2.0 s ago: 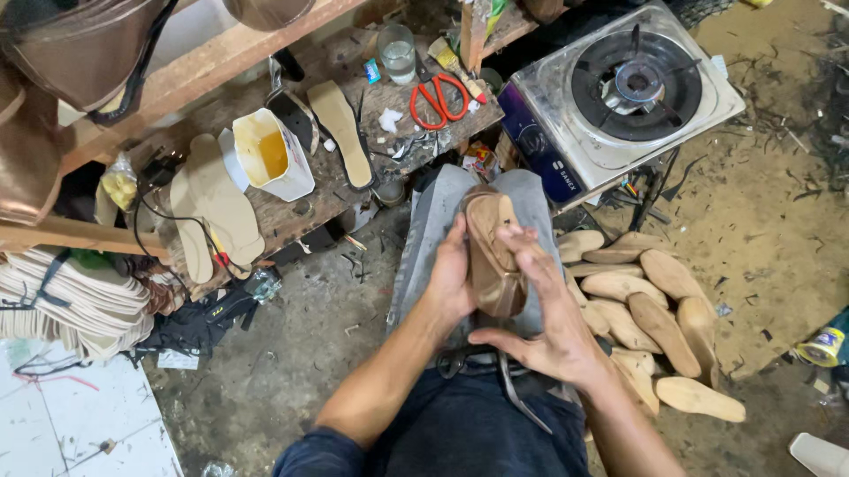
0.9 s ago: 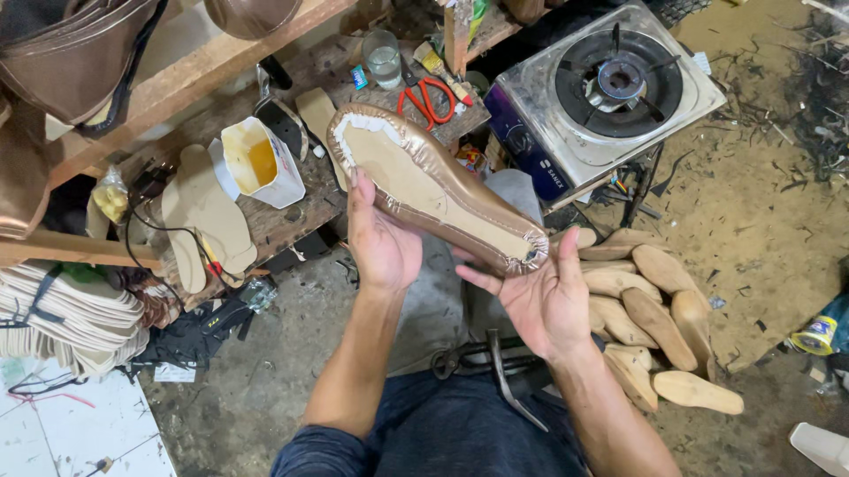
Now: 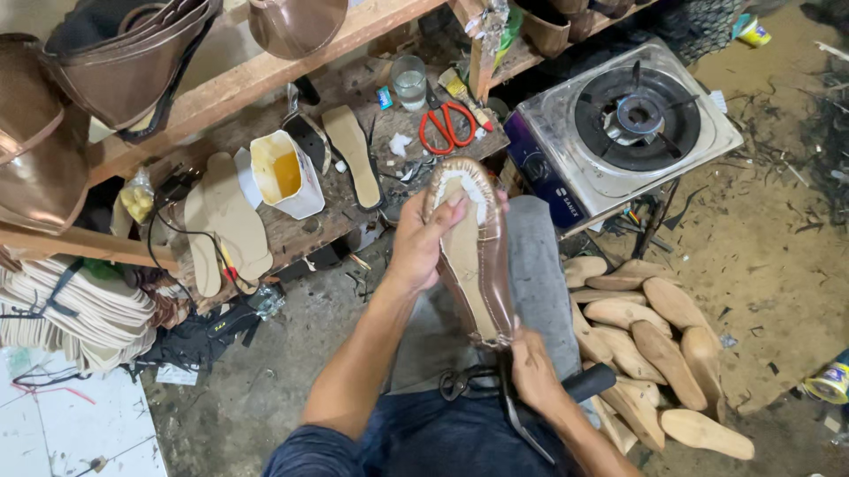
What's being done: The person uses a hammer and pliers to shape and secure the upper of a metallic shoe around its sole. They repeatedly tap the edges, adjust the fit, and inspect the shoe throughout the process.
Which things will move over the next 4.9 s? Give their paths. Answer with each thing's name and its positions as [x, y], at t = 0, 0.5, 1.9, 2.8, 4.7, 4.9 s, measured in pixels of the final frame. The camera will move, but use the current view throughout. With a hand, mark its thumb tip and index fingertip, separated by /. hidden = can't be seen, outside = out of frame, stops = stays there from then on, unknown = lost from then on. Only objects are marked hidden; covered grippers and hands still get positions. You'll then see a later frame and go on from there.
metallic bronze shoe on a last: [471, 252] [454, 209] [398, 226] [448, 256] hidden hidden
black metal pincers: [471, 382] [446, 371] [431, 162] [411, 146] stops
left hand: [459, 200]/[475, 182] [475, 204]/[464, 168] [393, 214]/[379, 201] [470, 245]/[470, 217] unknown
right hand: [506, 325]/[479, 337] [454, 379]/[455, 357] [452, 187]/[447, 159] [523, 313]/[520, 302] [529, 362]/[534, 362] [524, 373]/[544, 374]

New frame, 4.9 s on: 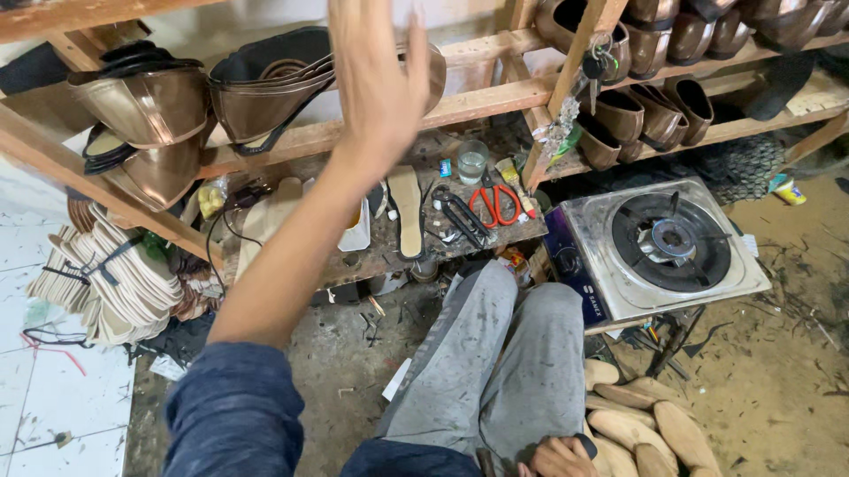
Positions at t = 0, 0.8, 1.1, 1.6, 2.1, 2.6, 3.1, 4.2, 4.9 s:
black and beige insole: [406, 211] [405, 202] [407, 193] [478, 291] [527, 319] [565, 353] [580, 358] [572, 352] [570, 358]
wooden shoe last: hidden hidden hidden hidden hidden [559, 476] [559, 476] outside outside
left hand: [417, 19]/outside [420, 245]/[409, 225] [420, 232]/[395, 202] [482, 345]/[482, 314] [496, 286]/[545, 305] [539, 315]/[584, 355] [549, 321]/[590, 366] [540, 315]/[579, 359] [539, 322]/[576, 371]
right hand: [515, 464]/[536, 471] [514, 357]/[517, 351] [518, 359]/[521, 354] [493, 369]/[490, 363] [614, 404]/[609, 398] outside [562, 442]/[593, 420] outside outside

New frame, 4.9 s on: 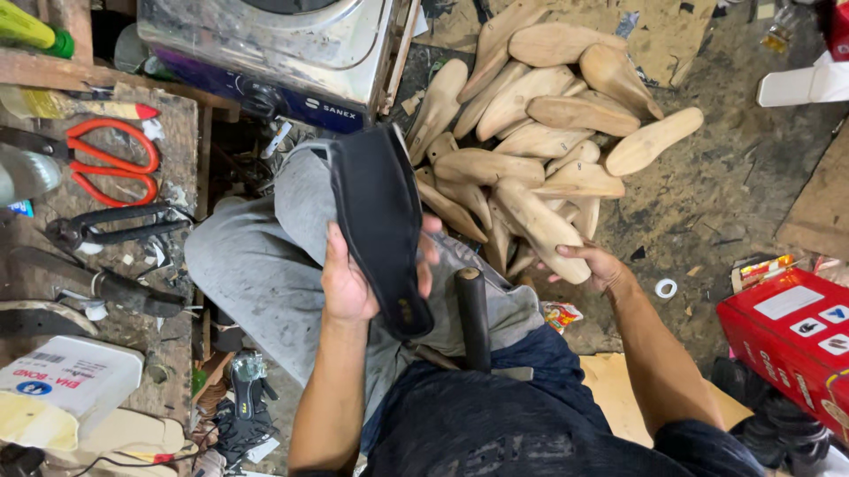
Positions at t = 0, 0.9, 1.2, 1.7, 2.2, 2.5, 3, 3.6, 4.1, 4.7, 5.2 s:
black and beige insole: [382, 231] [384, 258] [368, 252] [308, 303] [286, 311] [293, 305] [322, 269] hidden hidden hidden [163, 318]
wooden shoe last: [541, 231] [436, 268] [405, 246] [390, 249] [401, 248] [404, 251] [380, 278] [190, 405] [134, 426] [146, 414] [213, 453]
left hand: [324, 228]/[409, 201] [406, 299]/[408, 253] [387, 287]/[369, 253] [258, 314]/[280, 255] [211, 332]/[245, 258] [222, 324]/[261, 248] [268, 276]/[283, 223] [155, 308]/[188, 241] [101, 319]/[122, 239] [135, 310]/[160, 233] [172, 393]/[214, 251]
right hand: [555, 247]/[537, 231] [480, 260]/[479, 167] [427, 272]/[424, 222] [429, 265]/[419, 223] [448, 263]/[431, 222] [452, 268]/[434, 223] [433, 286]/[421, 232] [365, 356]/[301, 289] [350, 317]/[305, 268] [355, 341]/[318, 268] [406, 349]/[367, 269]

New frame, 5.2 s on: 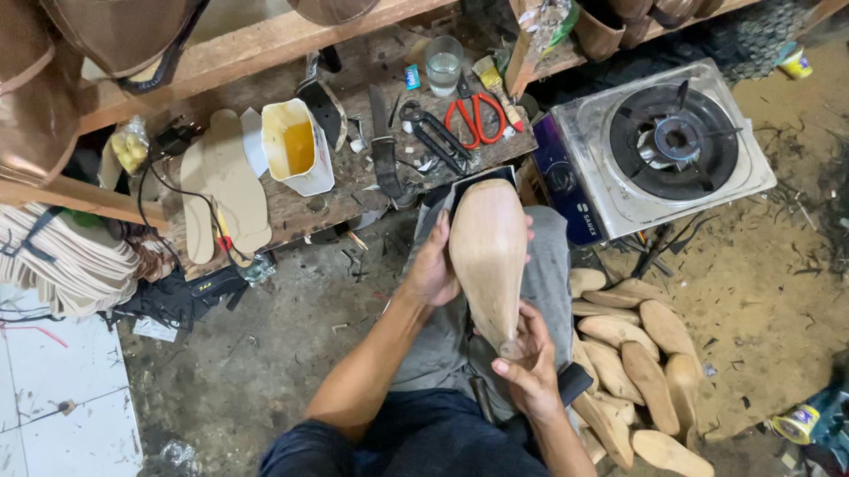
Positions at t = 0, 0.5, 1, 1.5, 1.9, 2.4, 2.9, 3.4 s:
black and beige insole: [467, 192] [467, 194] [535, 226] [515, 225] [495, 221] [503, 228] [504, 228] [490, 225]
wooden shoe last: [490, 265] [493, 268] [567, 205] [536, 209] [491, 205] [498, 206] [491, 206] [489, 203]
left hand: [434, 221]/[509, 199] [442, 246]/[509, 205] [530, 253]/[590, 232] [525, 214]/[547, 181] [493, 244]/[497, 233] [492, 253]/[502, 233] [496, 251]/[504, 231] [496, 242]/[498, 229]
right hand: [494, 364]/[506, 300] [502, 369]/[499, 302] [585, 300]/[627, 270] [541, 288]/[511, 237] [543, 260]/[503, 233] [425, 146]/[419, 141] [406, 146]/[411, 138] [518, 187]/[517, 183]

